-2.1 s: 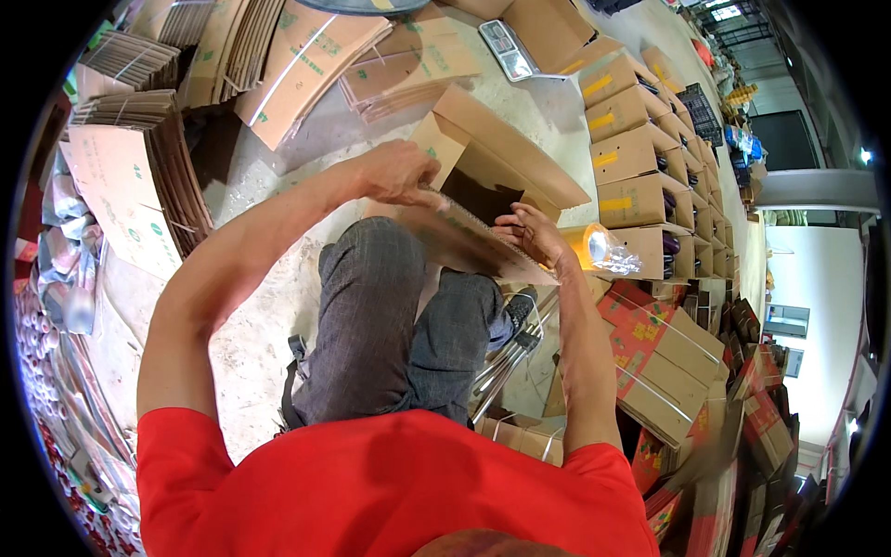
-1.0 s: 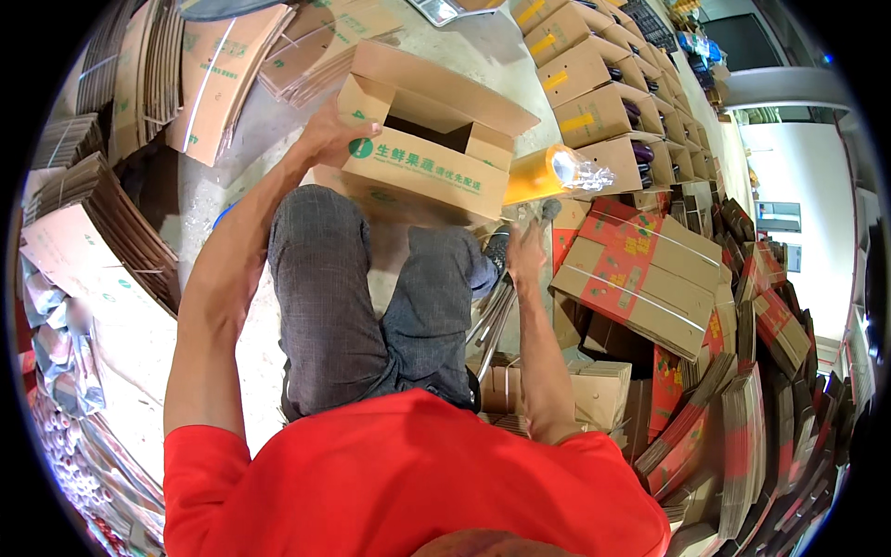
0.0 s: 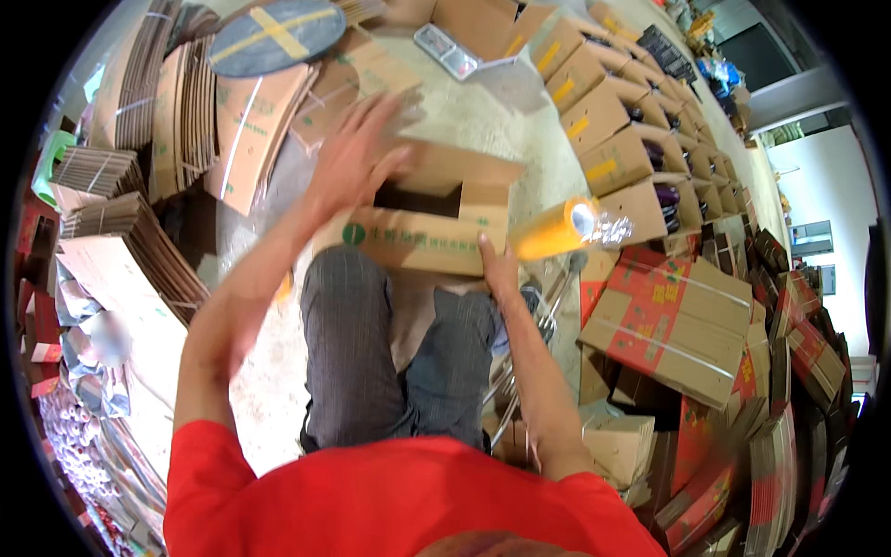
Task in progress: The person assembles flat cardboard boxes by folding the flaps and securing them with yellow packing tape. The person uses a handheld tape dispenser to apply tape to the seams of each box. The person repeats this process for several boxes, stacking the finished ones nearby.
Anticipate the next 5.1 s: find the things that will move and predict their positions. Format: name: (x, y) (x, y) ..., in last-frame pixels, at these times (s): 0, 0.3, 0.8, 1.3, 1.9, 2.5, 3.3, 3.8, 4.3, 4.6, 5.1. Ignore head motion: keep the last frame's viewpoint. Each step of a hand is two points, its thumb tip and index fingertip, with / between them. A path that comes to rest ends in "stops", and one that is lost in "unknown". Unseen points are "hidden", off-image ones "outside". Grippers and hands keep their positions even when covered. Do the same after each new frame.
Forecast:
brown cardboard box with green print: (425, 216) (413, 214) (411, 220) (413, 214) (409, 227) (380, 209) (364, 216) (354, 225) stops
orange and blue tape dispenser: (284, 285) (284, 285) (284, 285) (284, 285) (279, 278) (235, 235) (390, 184) (382, 182) (378, 181) (384, 180) (385, 185)
left hand: (404, 154)/(397, 103) (454, 167)/(454, 152) (435, 226)/(447, 186) (418, 206)/(421, 173) (272, 276)/(274, 260) (234, 243)/(226, 222) (382, 212)/(380, 164) (376, 203)/(365, 163) (382, 204)/(370, 165) (388, 205)/(372, 164) (386, 205)/(375, 171)
right hand: (481, 238)/(486, 231) (479, 234)/(489, 224) (484, 238)/(501, 222) (500, 211)/(488, 215) (513, 217)/(500, 222) (474, 197)/(458, 206) (446, 196)/(443, 200) (414, 170)/(412, 193) (407, 177)/(408, 190) (426, 174)/(417, 196) (419, 179)/(419, 188)

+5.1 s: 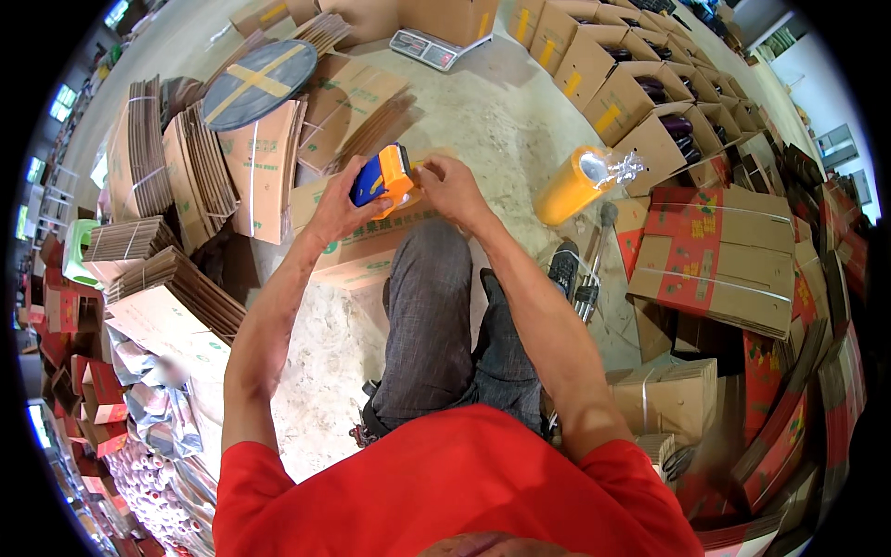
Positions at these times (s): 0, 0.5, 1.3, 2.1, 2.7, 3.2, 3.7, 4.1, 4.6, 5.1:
brown cardboard box with green print: (369, 226) (369, 226) (369, 226) (369, 226) (369, 226) (369, 226) (369, 226) (383, 229) (384, 224) (390, 218)
orange and blue tape dispenser: (384, 181) (382, 174) (386, 170) (411, 169) (431, 166) (437, 173) (440, 171) (434, 175) (425, 169) (439, 172)
left hand: (392, 199)/(374, 172) (387, 202)/(368, 177) (394, 204)/(384, 164) (401, 205)/(428, 162) (418, 196)/(436, 168) (420, 197)/(442, 173) (419, 196)/(444, 166) (416, 197)/(440, 172) (423, 196)/(428, 178) (436, 180)/(435, 177)
right hand: (418, 169)/(422, 177) (416, 171)/(418, 170) (418, 151)/(421, 164) (518, 161)/(519, 169) (527, 190)/(523, 193) (457, 223)/(452, 230) (464, 221)/(467, 223) (453, 176)/(444, 170) (462, 193)/(459, 187) (472, 193)/(461, 202)

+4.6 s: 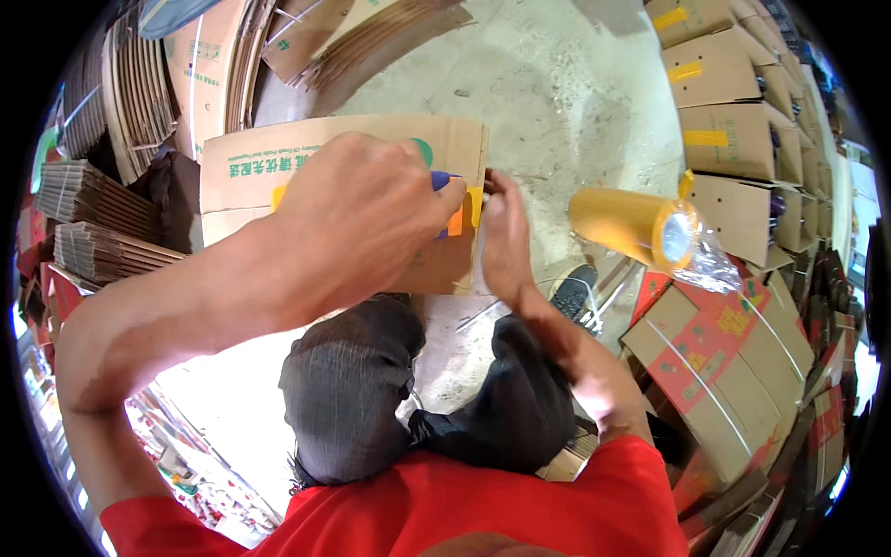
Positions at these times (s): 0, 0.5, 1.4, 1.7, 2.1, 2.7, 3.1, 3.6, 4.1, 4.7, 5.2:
brown cardboard box with green print: (348, 206) (357, 202) (326, 197) (327, 188) (373, 185) (375, 177) (386, 180) (367, 175) (277, 190) (361, 171) hidden
orange and blue tape dispenser: (418, 205) (460, 198) (183, 205) (188, 200) (228, 210) (279, 197) (284, 177) (274, 255) stops
left hand: (407, 227)/(427, 190) (441, 191)/(444, 178) (184, 216)/(215, 185) (190, 215)/(208, 176) (242, 226)/(228, 189) (287, 213)/(286, 178) (305, 199)/(322, 171) (274, 248)/(279, 222) (294, 113)/(311, 92) (344, 178)/(348, 168) (187, 383)/(165, 348)
right hand: (483, 199)/(484, 171) (499, 196)/(478, 193) (501, 162)/(479, 186) (514, 162)/(491, 177) (582, 162)/(564, 162) (599, 148)/(595, 151) (614, 156)/(598, 154) (608, 155)/(592, 153) (606, 152)/(590, 150) (640, 154)/(614, 154) (571, 251)/(569, 228)

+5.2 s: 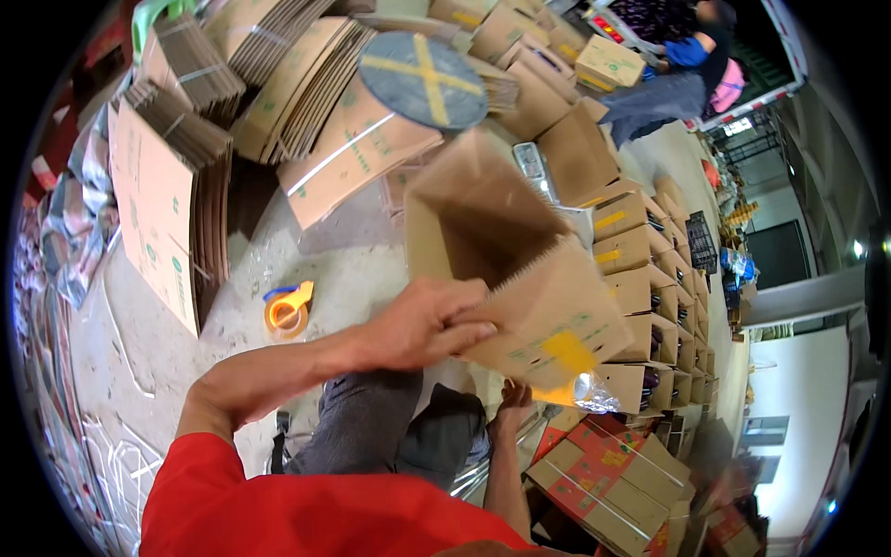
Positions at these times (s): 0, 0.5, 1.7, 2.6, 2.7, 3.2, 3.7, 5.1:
brown cardboard box with green print: (508, 265) hidden outside stops
brown cardboard box with green print: (153, 216) (153, 216) (104, 267) (170, 436) (350, 273) (494, 335) (475, 334) (496, 311)
left hand: (485, 333)/(473, 315) (630, 191)/(664, 146) (186, 232)/(180, 203) (391, 426)/(413, 406) (488, 421)/(513, 403) (491, 228)/(462, 186) (466, 207)/(437, 188) (448, 225)/(453, 212)
right hand: (523, 383)/(518, 374) (474, 400)/(488, 389) (430, 359)/(440, 347) (462, 384)/(557, 372) (504, 389)/(546, 356) (542, 408)/(540, 402) (557, 425)/(530, 412) (574, 355)/(573, 358)

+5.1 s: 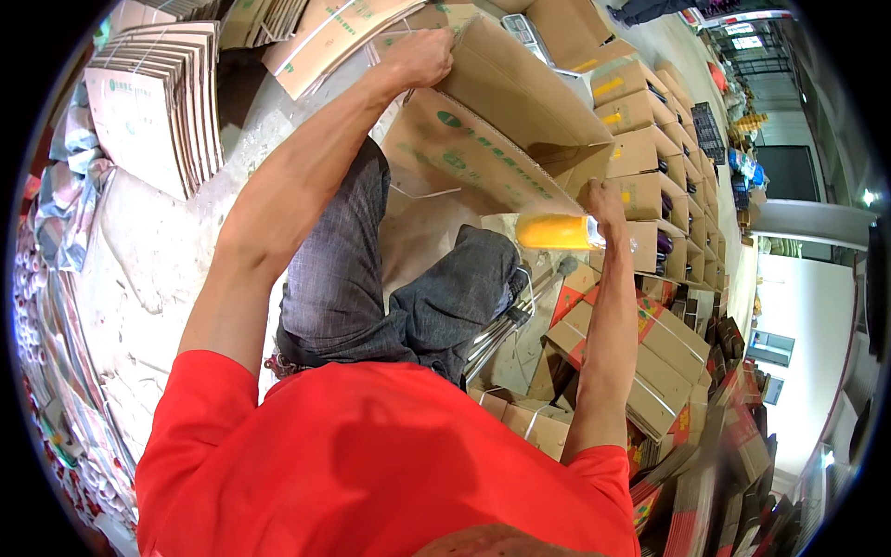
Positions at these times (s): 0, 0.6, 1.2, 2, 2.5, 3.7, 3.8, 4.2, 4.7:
brown cardboard box with green print: (498, 125) (471, 138) stops
left hand: (442, 52)/(445, 44) (441, 128)/(434, 123) (465, 152)/(436, 136) (463, 148)/(443, 122) (463, 147)/(444, 120) (462, 146)/(449, 118) (462, 141)/(452, 112) (451, 137)/(444, 110) (439, 98)/(432, 76)
right hand: (586, 188)/(586, 194) (497, 174)/(511, 168) (517, 165)/(516, 159) (520, 160)/(520, 156) (521, 159)/(521, 155) (534, 159)/(529, 154) (542, 161)/(535, 157) (520, 194)/(516, 193) (521, 191)/(510, 190)

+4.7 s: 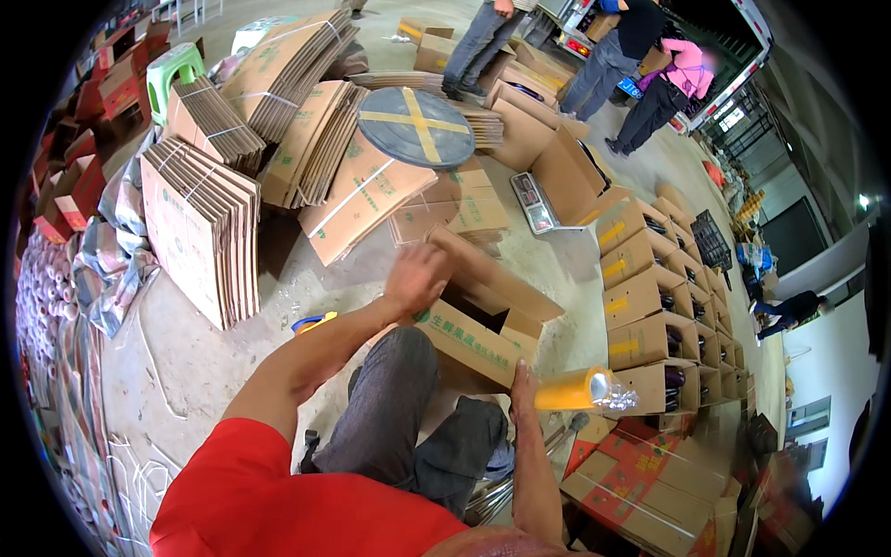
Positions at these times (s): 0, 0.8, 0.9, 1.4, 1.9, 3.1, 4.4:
orange and blue tape dispenser: (313, 324) (313, 324) (313, 324) (313, 324) (313, 324) (313, 324) (311, 304)
brown cardboard box with green print: (476, 313) (459, 314) (461, 312) (459, 322) (458, 327) (464, 325) (440, 323)
left hand: (446, 283)/(440, 262) (403, 298)/(393, 280) (404, 300)/(394, 282) (485, 272)/(491, 234) (483, 286)/(482, 282) (495, 323)/(503, 294) (302, 311)/(302, 297)
right hand: (524, 362)/(516, 359) (514, 364)/(510, 368) (516, 360)/(517, 362) (505, 352)/(504, 350) (501, 349)/(507, 348) (536, 342)/(523, 345) (517, 341)/(507, 348)

